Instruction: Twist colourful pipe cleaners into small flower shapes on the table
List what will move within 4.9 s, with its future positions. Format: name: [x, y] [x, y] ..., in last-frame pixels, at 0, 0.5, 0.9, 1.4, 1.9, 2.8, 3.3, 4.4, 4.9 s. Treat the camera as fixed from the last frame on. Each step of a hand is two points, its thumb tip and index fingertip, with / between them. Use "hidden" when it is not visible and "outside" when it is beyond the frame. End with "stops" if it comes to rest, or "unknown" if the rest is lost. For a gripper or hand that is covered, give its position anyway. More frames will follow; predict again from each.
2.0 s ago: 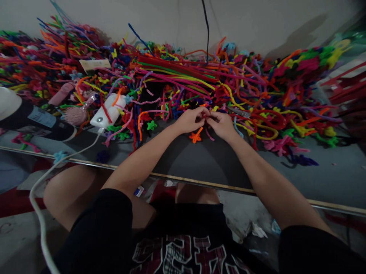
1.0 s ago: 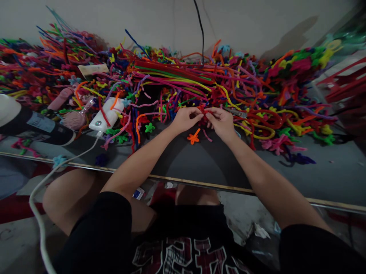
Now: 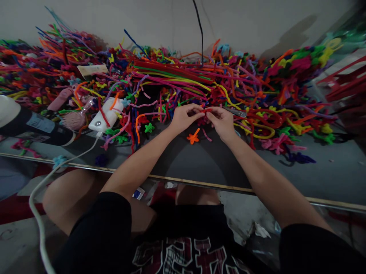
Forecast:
left hand: [204, 114]/[203, 111] [203, 113]/[203, 114] [203, 113]/[201, 118] [203, 111]/[203, 112] [204, 111]/[203, 114] [206, 111]/[202, 114] [204, 111]/[202, 114] [205, 114]/[202, 111] [203, 113]/[203, 114]
right hand: [205, 112]/[204, 110] [205, 112]/[204, 110] [203, 114]/[203, 112] [205, 113]/[203, 110] [203, 115]/[202, 110] [206, 111]/[204, 113] [202, 117]/[199, 116] [205, 112]/[204, 112] [203, 114]/[202, 113]

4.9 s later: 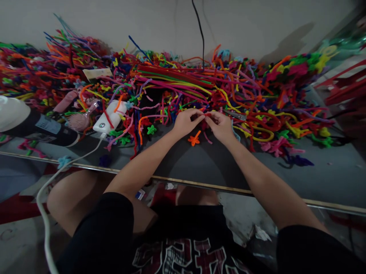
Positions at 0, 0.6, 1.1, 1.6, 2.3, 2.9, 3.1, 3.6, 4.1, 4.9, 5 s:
red pipe cleaner: [206, 115] [205, 116] [205, 116] [204, 116] [206, 114] [203, 113] [203, 113] [206, 112] [199, 114] [193, 130] [193, 130]
left hand: [204, 116]/[204, 117] [204, 116]/[202, 118] [203, 115]/[201, 117] [203, 115]/[203, 118] [203, 111]/[203, 114] [201, 107]/[202, 116] [199, 103]/[204, 111] [207, 114]/[206, 113] [194, 113]/[201, 107] [196, 110]/[199, 101] [195, 110]/[198, 101]
right hand: [204, 117]/[203, 116] [204, 119]/[202, 117] [204, 119]/[202, 117] [204, 119]/[202, 117] [208, 114]/[207, 112] [206, 116]/[205, 109] [206, 115]/[206, 110] [208, 114]/[205, 114] [211, 112]/[207, 116] [200, 121]/[197, 122] [200, 122]/[197, 122]

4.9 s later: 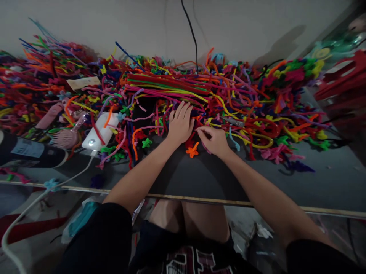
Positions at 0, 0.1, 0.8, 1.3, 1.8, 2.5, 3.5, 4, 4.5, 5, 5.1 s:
pink pipe cleaner: hidden hidden hidden [181, 100] [237, 122] [224, 138] [211, 128] [211, 129] [210, 130] [206, 127] [208, 125]
left hand: [193, 119]/[195, 109] [191, 119]/[194, 109] [190, 113]/[187, 103] [189, 112]/[184, 99] [198, 125]/[205, 115] [181, 112]/[181, 104] [173, 110]/[169, 102] [154, 109]/[138, 100] [157, 113]/[139, 98] [172, 106]/[167, 95] [186, 114]/[187, 104]
right hand: [198, 131]/[195, 131] [198, 132]/[194, 131] [198, 132]/[195, 132] [198, 132]/[195, 132] [210, 131]/[222, 107] [200, 148]/[199, 129] [202, 129]/[199, 126] [203, 129]/[200, 129] [201, 130]/[198, 130] [202, 129]/[198, 125] [204, 128]/[200, 124]

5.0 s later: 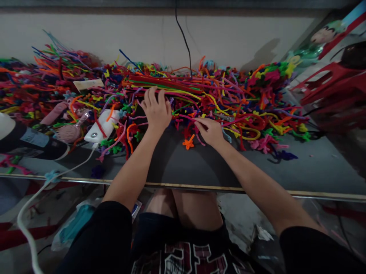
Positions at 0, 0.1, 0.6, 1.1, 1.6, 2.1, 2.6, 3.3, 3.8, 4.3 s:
left hand: [169, 102]/[164, 92] [181, 107]/[182, 100] [191, 118]/[192, 120] [197, 122]/[200, 123] [192, 120]/[197, 118] [191, 118]/[198, 114] [193, 123]/[199, 123] [196, 122]/[195, 125] [195, 123]/[193, 127] [198, 119]/[196, 123]
right hand: [196, 123]/[192, 120] [198, 122]/[194, 119] [201, 117]/[198, 115] [201, 118]/[198, 117] [197, 123]/[193, 122] [200, 121]/[199, 124] [198, 125]/[199, 128] [199, 124]/[197, 125] [197, 126]/[196, 128] [199, 123]/[198, 127]

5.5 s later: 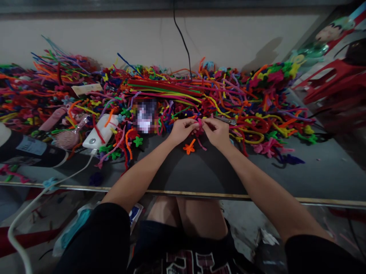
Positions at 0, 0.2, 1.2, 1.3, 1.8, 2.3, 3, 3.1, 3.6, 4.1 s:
pink pipe cleaner: [200, 123] [197, 121] [199, 132] [198, 132] [197, 128] [197, 128] [198, 129] [197, 129] [196, 130] [197, 125]
left hand: [200, 123]/[199, 127] [198, 120]/[196, 126] [192, 130]/[200, 129] [193, 130]/[197, 130] [196, 127]/[194, 132] [194, 126]/[195, 125] [186, 115]/[181, 107] [178, 110]/[166, 100] [177, 110]/[164, 100] [194, 123]/[197, 117]
right hand: [202, 122]/[199, 122] [199, 126]/[196, 124] [199, 132]/[200, 135] [198, 134]/[199, 135] [201, 129]/[198, 129] [200, 128]/[197, 128] [199, 127]/[198, 128] [198, 128]/[197, 130] [197, 130]/[196, 131] [198, 127]/[198, 127]

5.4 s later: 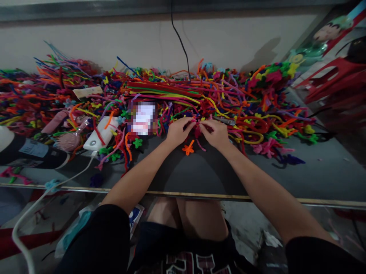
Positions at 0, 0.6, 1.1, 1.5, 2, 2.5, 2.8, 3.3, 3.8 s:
pink pipe cleaner: [197, 125] [201, 126] [198, 126] [197, 125] [196, 125] [196, 125] [197, 125] [198, 130] [198, 134]
left hand: [195, 123]/[195, 121] [199, 129]/[199, 129] [198, 127]/[195, 124] [193, 120]/[192, 124] [156, 115]/[139, 106] [157, 115]/[142, 109] [163, 108]/[158, 98] [192, 130]/[200, 128] [192, 132]/[198, 134]
right hand: [200, 125]/[198, 124] [209, 118]/[207, 118] [201, 126]/[197, 125] [199, 126]/[198, 127] [199, 126]/[197, 127] [198, 127]/[197, 128] [199, 126]/[198, 128] [196, 133]/[199, 136] [199, 135]/[200, 138]

